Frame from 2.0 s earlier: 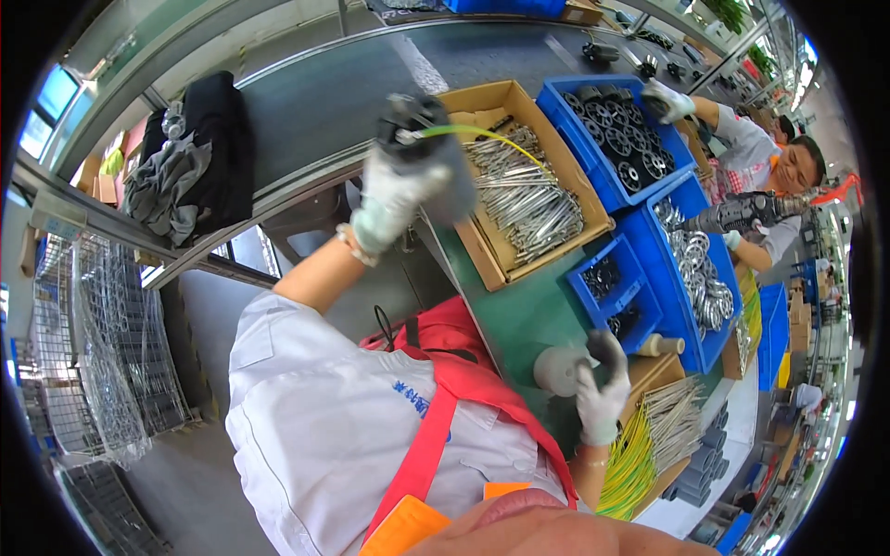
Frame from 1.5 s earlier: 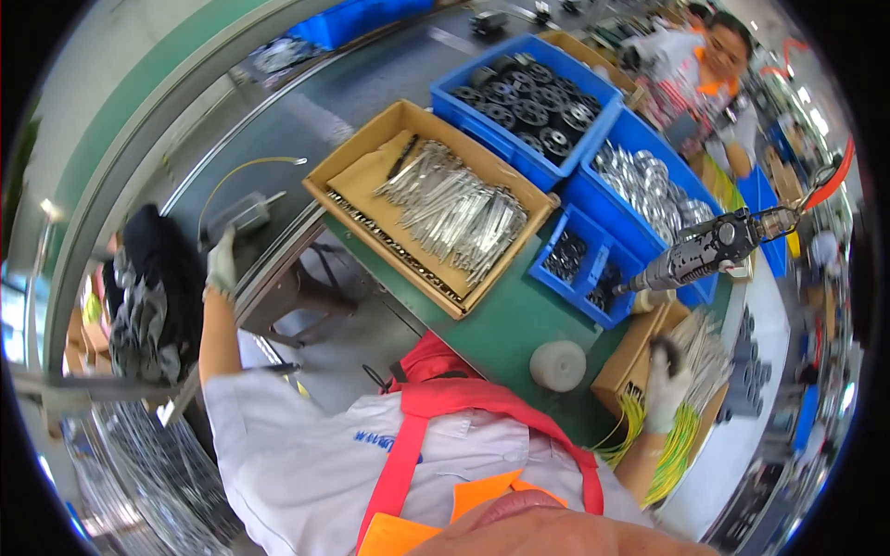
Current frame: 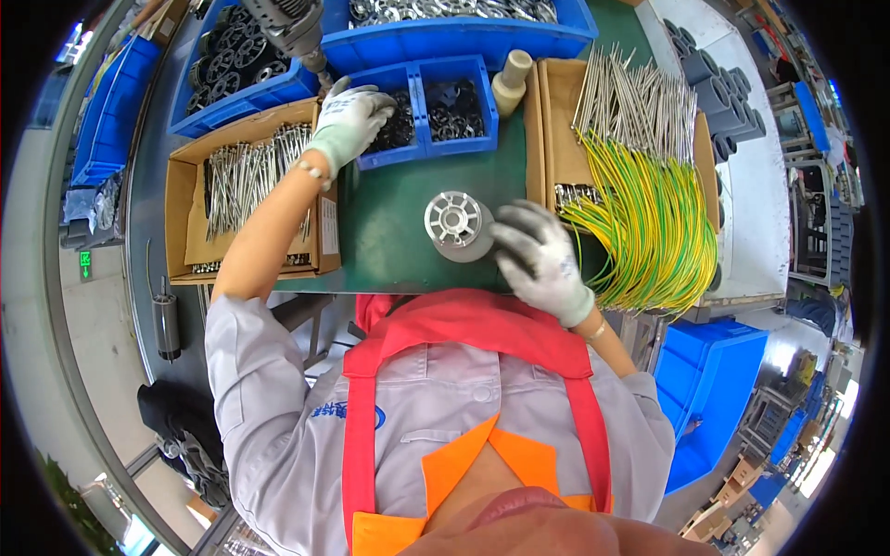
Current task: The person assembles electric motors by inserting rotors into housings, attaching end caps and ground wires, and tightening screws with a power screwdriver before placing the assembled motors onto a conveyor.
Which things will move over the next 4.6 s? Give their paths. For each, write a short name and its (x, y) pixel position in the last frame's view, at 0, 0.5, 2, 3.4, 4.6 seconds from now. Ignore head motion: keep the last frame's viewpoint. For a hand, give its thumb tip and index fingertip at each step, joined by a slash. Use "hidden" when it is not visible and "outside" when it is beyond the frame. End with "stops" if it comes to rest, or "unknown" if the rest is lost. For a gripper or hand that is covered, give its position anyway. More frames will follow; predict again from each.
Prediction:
silver metal end cap: (453, 218) (453, 218) (447, 235) (465, 230) (465, 235)
copper-wound rotor: hidden hidden (680, 406) (583, 288) (498, 214)
left hand: (388, 111)/(390, 107) (422, 229)/(440, 203) (444, 253)/(464, 206) (485, 264)/(464, 197) (481, 263)/(459, 193)
right hand: (508, 256)/(495, 229) (659, 293)/(658, 277) (683, 399)/(686, 409) (543, 294)/(551, 271) (480, 185)/(485, 123)

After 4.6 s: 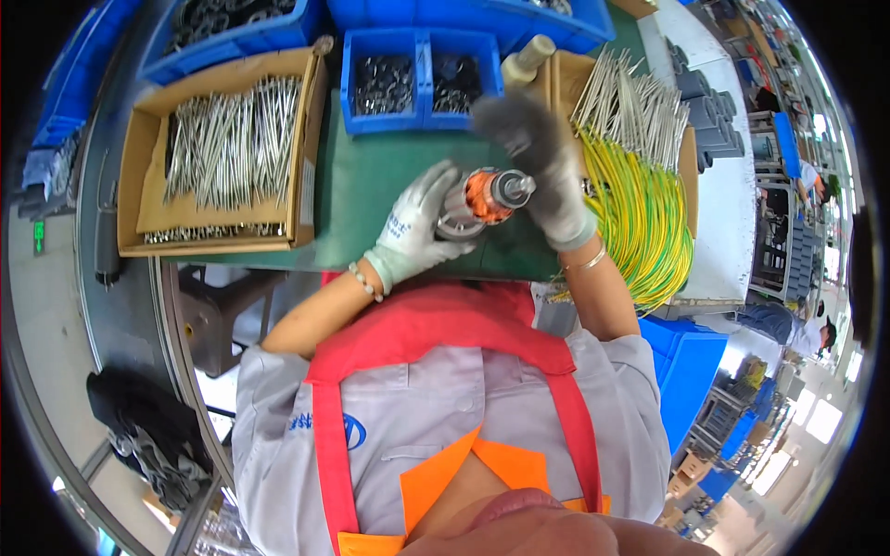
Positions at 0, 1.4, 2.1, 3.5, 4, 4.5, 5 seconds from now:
silver metal end cap: (458, 213) (469, 188) (469, 188) hidden hidden hidden hidden
copper-wound rotor: (487, 195) (394, 187) hidden (487, 183) (496, 197) (502, 202) (510, 196)
beige plastic guide tool: (526, 63) (526, 63) (526, 63) (661, 101) (539, 42) (528, 72) (537, 61)
gray cylindrical motor housing: hidden (678, 218) (643, 311) (489, 183) (490, 198) (495, 204) (501, 196)
left hand: (466, 244)/(454, 167) (380, 247)/(376, 243) (618, 328)/(641, 287) (489, 242)/(472, 140) (468, 235)/(459, 156) (478, 238)/(462, 157) (474, 232)/(466, 151)
right hand: (501, 160)/(510, 97) (666, 229)/(670, 222) (677, 346)/(674, 294) (739, 107)/(765, 68) (571, 25)/outside (539, 59)/(550, 32) (495, 246)/(501, 137)

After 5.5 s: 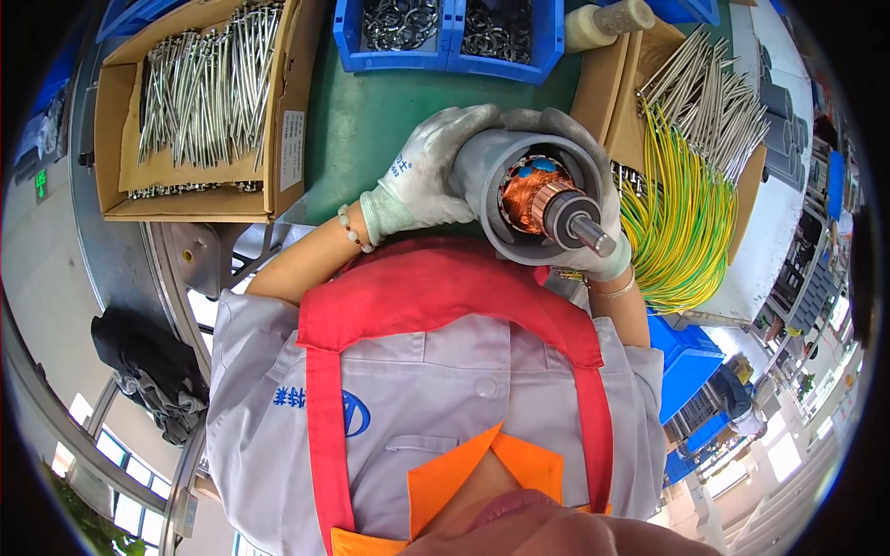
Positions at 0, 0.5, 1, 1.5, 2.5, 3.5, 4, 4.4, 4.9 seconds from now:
copper-wound rotor: (541, 199) (537, 188) (541, 204) (541, 204) hidden (512, 196) hidden hidden hidden
gray cylindrical motor housing: (528, 195) (522, 178) (514, 186) (514, 186) hidden (510, 204) (510, 188) hidden hidden
black plastic end cap: hidden hidden hidden hidden (678, 475) (681, 231) (593, 246) (563, 245) (559, 239)
left hand: (483, 209)/(492, 113) (486, 222)/(475, 106) outside unknown
right hand: (502, 252)/(542, 118) (508, 46)/(501, 25) (489, 39)/(489, 27) (515, 36)/(500, 20) (535, 315)/(793, 221) (592, 244)/(707, 163) (519, 265)/(585, 159) (510, 250)/(589, 157) (505, 236)/(600, 155)

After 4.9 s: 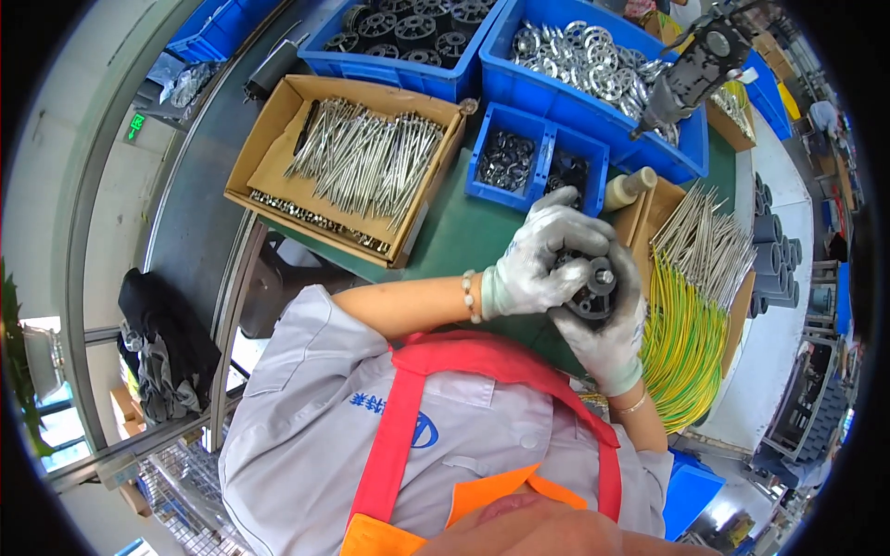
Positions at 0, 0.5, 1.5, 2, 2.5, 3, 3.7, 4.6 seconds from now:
gray cylindrical motor housing: hidden hidden hidden hidden hidden (549, 272) (545, 297) hidden
long steel bolt with washer: hidden hidden (398, 130) (588, 150) (640, 226) (597, 246) (603, 257) (600, 257)
long bolt with yellow-green ground wire: hidden hidden hidden hidden (753, 252) (640, 332) (584, 319) hidden
left hand: (587, 277)/(595, 252) (573, 273)/(589, 241) (396, 135)/(410, 110) (587, 190)/(617, 164) (606, 243)/(624, 221) (559, 329)/(599, 224) (561, 329)/(597, 231) (569, 351)/(597, 236)
right hand: (550, 312)/(611, 251) (539, 303)/(604, 241) (675, 243)/(686, 244) (708, 261)/(707, 255) (735, 277)/(734, 261) (673, 368)/(670, 337) (593, 341)/(596, 309) (570, 340)/(579, 314)

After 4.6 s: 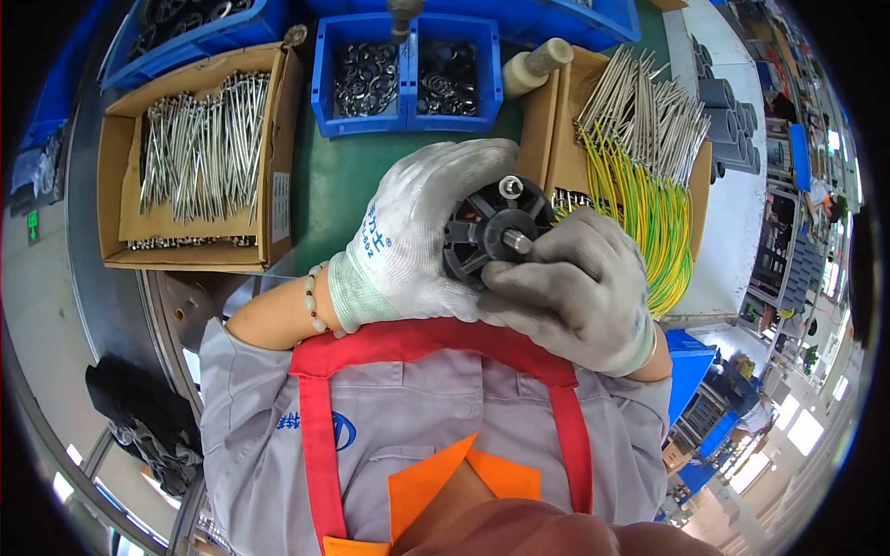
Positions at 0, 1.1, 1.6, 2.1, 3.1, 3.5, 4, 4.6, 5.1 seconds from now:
black plastic end cap: (501, 234) (500, 219) (497, 212) (491, 195) (496, 197) (492, 204) (493, 209) (496, 201) (492, 197)
long steel bolt with washer: (512, 188) hidden (502, 168) (495, 151) (499, 154) (496, 161) (499, 168) (500, 158) (496, 153)
long bolt with yellow-green ground wire: hidden (501, 257) (504, 252) (495, 235) (495, 232) (496, 242) (495, 247) (496, 237) (492, 233)
hanging power screwdriver: (403, 13) (403, 13) (403, 13) (774, 73) (715, 55) outside outside hidden (741, 82)
left hand: (500, 322)/(501, 159) (520, 286)/(503, 146) (523, 267)/(490, 147) (512, 247)/(478, 131) (518, 247)/(489, 127) (520, 264)/(483, 132) (517, 268)/(482, 134) (511, 249)/(485, 132) (515, 254)/(478, 131)
right hand: (497, 311)/(498, 285) (524, 193)/(508, 168) (528, 65)/(529, 5) unknown

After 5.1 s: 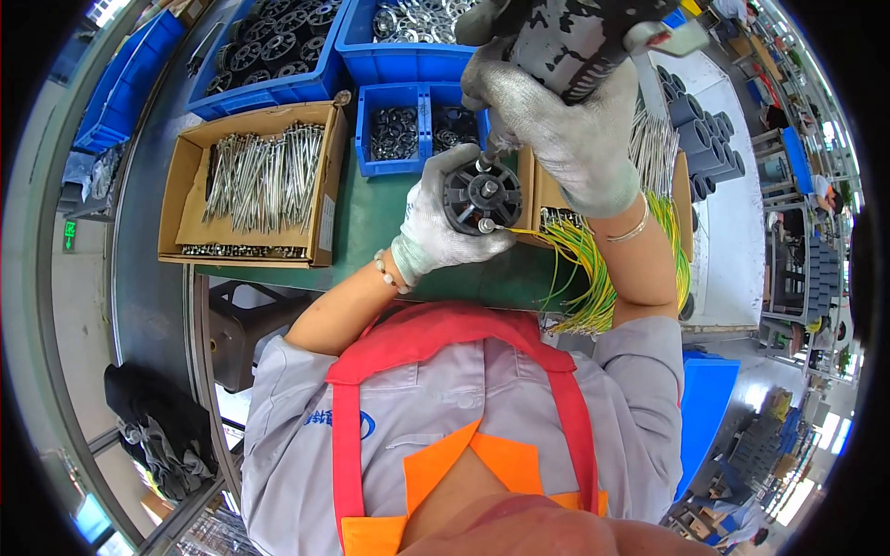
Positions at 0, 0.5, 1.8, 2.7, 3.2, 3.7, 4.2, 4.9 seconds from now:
gray cylindrical motor housing: hidden hidden (473, 198) (464, 159) (470, 163) (474, 217) hidden hidden
black plastic end cap: (483, 196) (482, 190) (480, 140) hidden hidden (487, 147) (489, 195) (486, 200)
long steel bolt with washer: (483, 165) (483, 160) (486, 118) hidden hidden hidden (491, 165) (483, 170)
long bolt with yellow-green ground wire: (487, 225) (486, 219) (489, 155) (528, 112) (540, 120) (498, 163) (505, 222) (493, 229)
hanging power screwdriver: (570, 49) (644, 96) (618, 83) (449, 126) (406, 144) (572, 91) (621, 144) (573, 55)
left hand: (507, 243)/(469, 152) (505, 235)/(468, 150) (504, 162)/(479, 116) (486, 85)/(479, 86) (490, 84)/(483, 88) (515, 177)/(478, 118) (518, 236)/(480, 148) (513, 248)/(474, 156)
right hand: (556, 43)/(503, 34) (530, 120)/(524, 32) (567, 18)/outside (441, 205)/(478, 157) (447, 208)/(482, 158) (550, 85)/(537, 13) (531, 201)/(539, 40) (492, 64)/(483, 49)

